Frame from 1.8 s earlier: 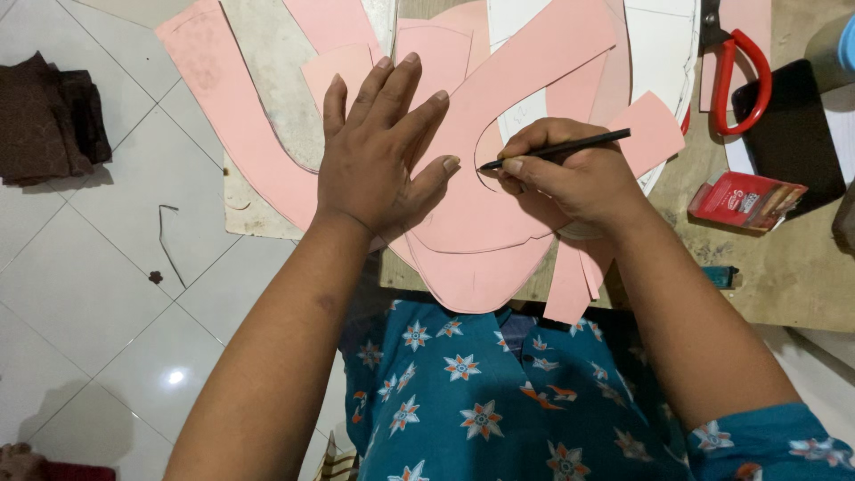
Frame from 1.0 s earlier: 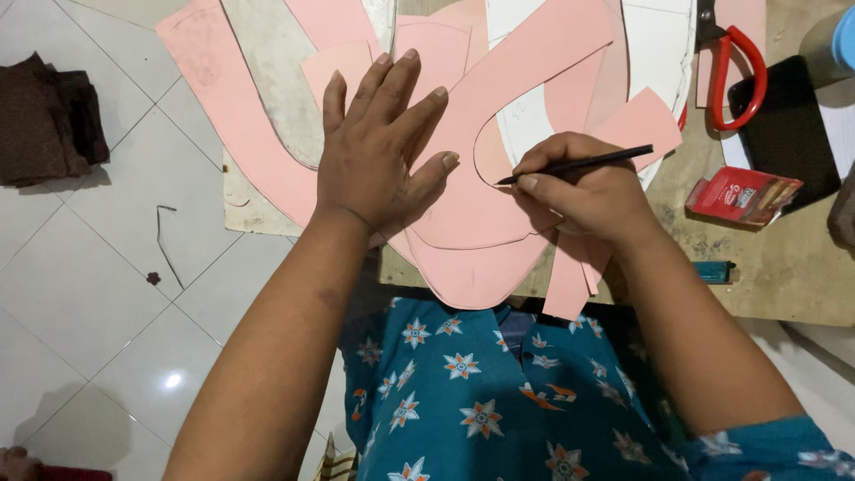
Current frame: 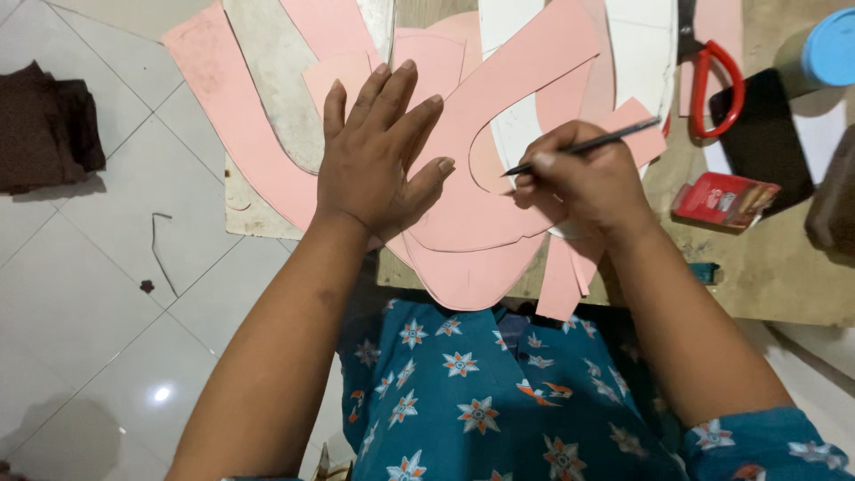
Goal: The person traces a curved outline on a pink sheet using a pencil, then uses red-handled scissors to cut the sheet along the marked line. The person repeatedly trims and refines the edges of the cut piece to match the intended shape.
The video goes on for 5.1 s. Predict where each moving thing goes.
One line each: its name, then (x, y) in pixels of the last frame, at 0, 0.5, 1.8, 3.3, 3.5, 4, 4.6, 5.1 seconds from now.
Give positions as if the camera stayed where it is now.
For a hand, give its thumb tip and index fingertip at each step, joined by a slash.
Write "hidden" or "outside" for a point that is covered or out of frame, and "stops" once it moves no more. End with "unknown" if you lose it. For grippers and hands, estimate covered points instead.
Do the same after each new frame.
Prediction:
pink U-shaped sheet: (449, 200) (444, 173) (394, 105) outside outside (256, 8) (315, 84) (326, 102)
black pencil: (583, 147) (735, 308) hidden hidden outside stops
red-handled scissors: (691, 48) (691, 48) (691, 48) (691, 48) outside (723, 8) (758, 25) outside
white U-shaped template: (561, 220) (561, 220) (561, 220) (561, 220) (561, 220) (585, 176) (600, 200) (597, 188)
left hand: (448, 163)/(433, 99) (430, 141)/(413, 136) (378, 142)/(358, 109) (334, 52)/(344, 30) (333, 78)/(345, 46) (278, 88)/(276, 53) (345, 124)/(332, 72) (337, 132)/(338, 96)
right hand: (540, 160)/(541, 157) (571, 177)/(564, 152) (625, 123)/(640, 78) (655, 75)/(684, 31) (685, 44)/(726, 27) (712, 33)/(715, 15) (799, 44)/(802, 19) outside

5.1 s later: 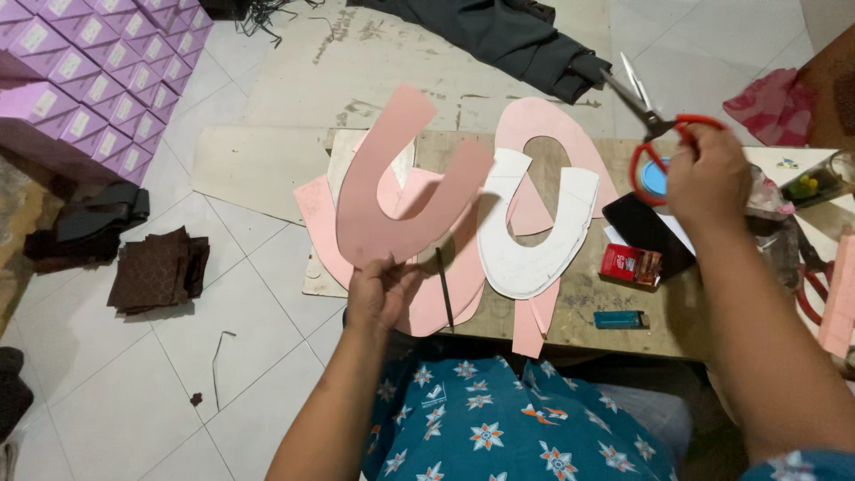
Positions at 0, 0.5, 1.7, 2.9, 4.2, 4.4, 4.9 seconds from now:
pink U-shaped sheet: (382, 238) (373, 211) (427, 236) (419, 251) (423, 258) stops
red-handled scissors: (656, 126) (549, 216) (521, 280) (516, 299) (511, 305) stops
left hand: (387, 252)/(388, 236) (381, 235)/(365, 211) (445, 279)/(451, 271) (447, 282)/(454, 268) (451, 293)/(448, 275) stops
right hand: (686, 145)/(686, 127) (540, 239)/(545, 221) (526, 332)/(529, 279) (537, 344)/(515, 304) (520, 337)/(507, 316) stops

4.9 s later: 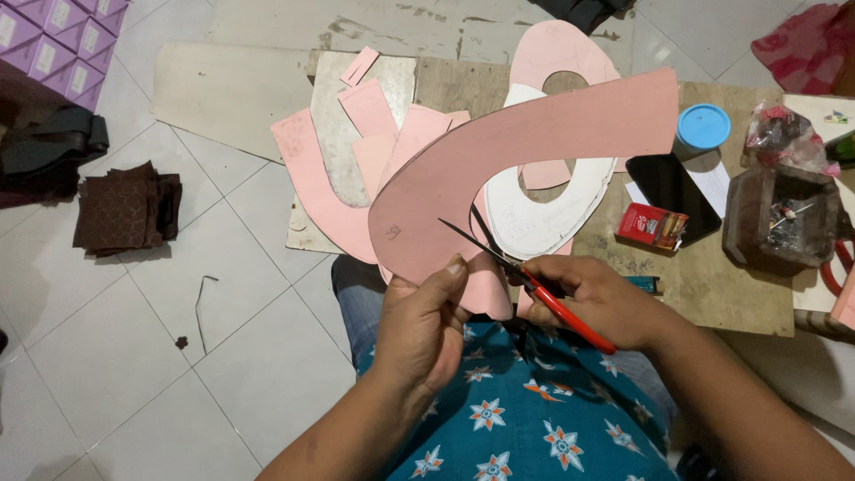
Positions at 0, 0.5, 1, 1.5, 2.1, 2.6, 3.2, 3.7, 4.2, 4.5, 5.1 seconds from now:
left hand: (453, 261)/(452, 238) (456, 258)/(458, 236) (455, 260)/(457, 240) (453, 260)/(456, 240) (426, 236)/(438, 218) (441, 241)/(443, 221) stops
right hand: (527, 311)/(511, 278) (530, 305)/(513, 288) (518, 307)/(508, 290) (518, 308)/(513, 299) (519, 301)/(511, 288) (530, 285)/(512, 286) (531, 286)/(522, 293) (526, 289)/(527, 298) (524, 291)/(523, 296) (511, 289)/(516, 291) (518, 291)/(517, 299)

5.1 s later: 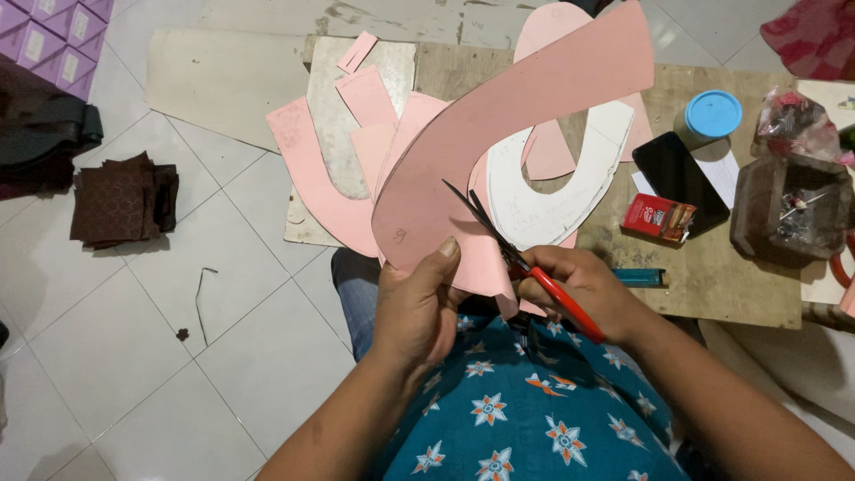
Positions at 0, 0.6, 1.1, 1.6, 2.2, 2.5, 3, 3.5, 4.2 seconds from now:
red-handled scissors: (512, 255) (511, 255) (518, 252) (524, 264) (527, 268) (528, 267) (517, 264) stops
left hand: (446, 245)/(443, 217) (446, 239)/(447, 216) (421, 246)/(408, 200) (442, 238)/(434, 196) (443, 238)/(431, 198) (443, 241)/(431, 200) (434, 241)/(421, 200) (438, 241)/(428, 203) (438, 250)/(431, 213)

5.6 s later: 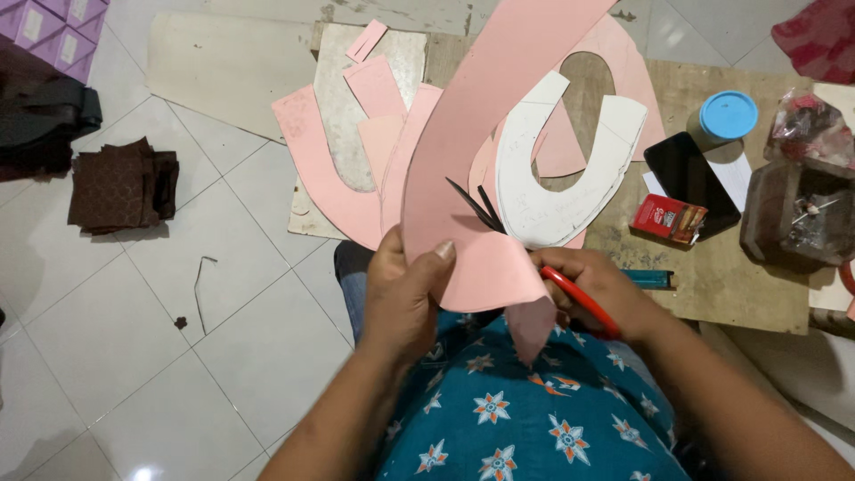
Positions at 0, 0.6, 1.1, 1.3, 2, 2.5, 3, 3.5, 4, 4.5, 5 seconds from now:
pink U-shaped sheet: (444, 223) (456, 231) stops
left hand: (445, 247)/(441, 217) (460, 256)/(455, 209) (461, 259)/(453, 209) (462, 258)/(452, 212) (461, 259)/(453, 207) (465, 261)/(456, 218) (464, 261)/(454, 220) (466, 263)/(454, 223) (448, 243)/(462, 221) (461, 252)/(468, 232) (461, 253)/(469, 232)
right hand: (544, 287)/(520, 286) (538, 301)/(522, 265) (535, 295)/(515, 268) (535, 299)/(512, 265) (531, 289)/(515, 266) (531, 286)/(510, 260) (527, 286)/(508, 262) (520, 285)/(505, 264) (524, 283)/(505, 264) (535, 274)/(519, 273) (534, 283)/(519, 271)

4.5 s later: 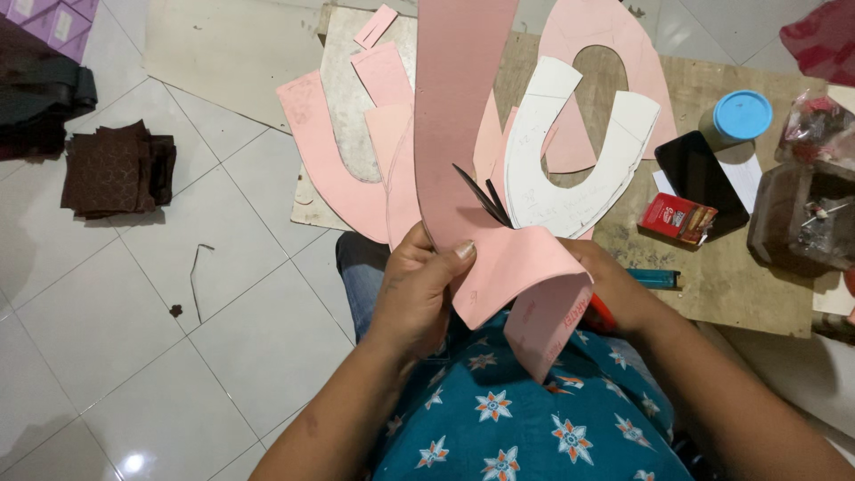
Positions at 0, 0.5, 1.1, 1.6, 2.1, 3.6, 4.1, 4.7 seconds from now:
pink U-shaped sheet: (464, 227) (462, 227) (464, 227) (462, 222) (427, 206) (467, 199) (486, 219) (408, 150)
red-handled scissors: (528, 244) (527, 244) (527, 244) (521, 205) (606, 135) (592, 166) (619, 161) (652, 147)
left hand: (467, 247)/(475, 226) (467, 248)/(475, 227) (467, 248)/(475, 226) (462, 237)/(462, 221) (443, 225)/(451, 213) (504, 220)/(489, 168) (453, 202)/(455, 180) (393, 149)/(373, 124)
right hand: (540, 271)/(523, 270) (539, 280)/(523, 268) (535, 277)/(516, 258) (541, 260)/(529, 235) (582, 168)/(582, 153) (546, 222)/(548, 176) (550, 196)/(579, 170) (589, 166)/(637, 135)

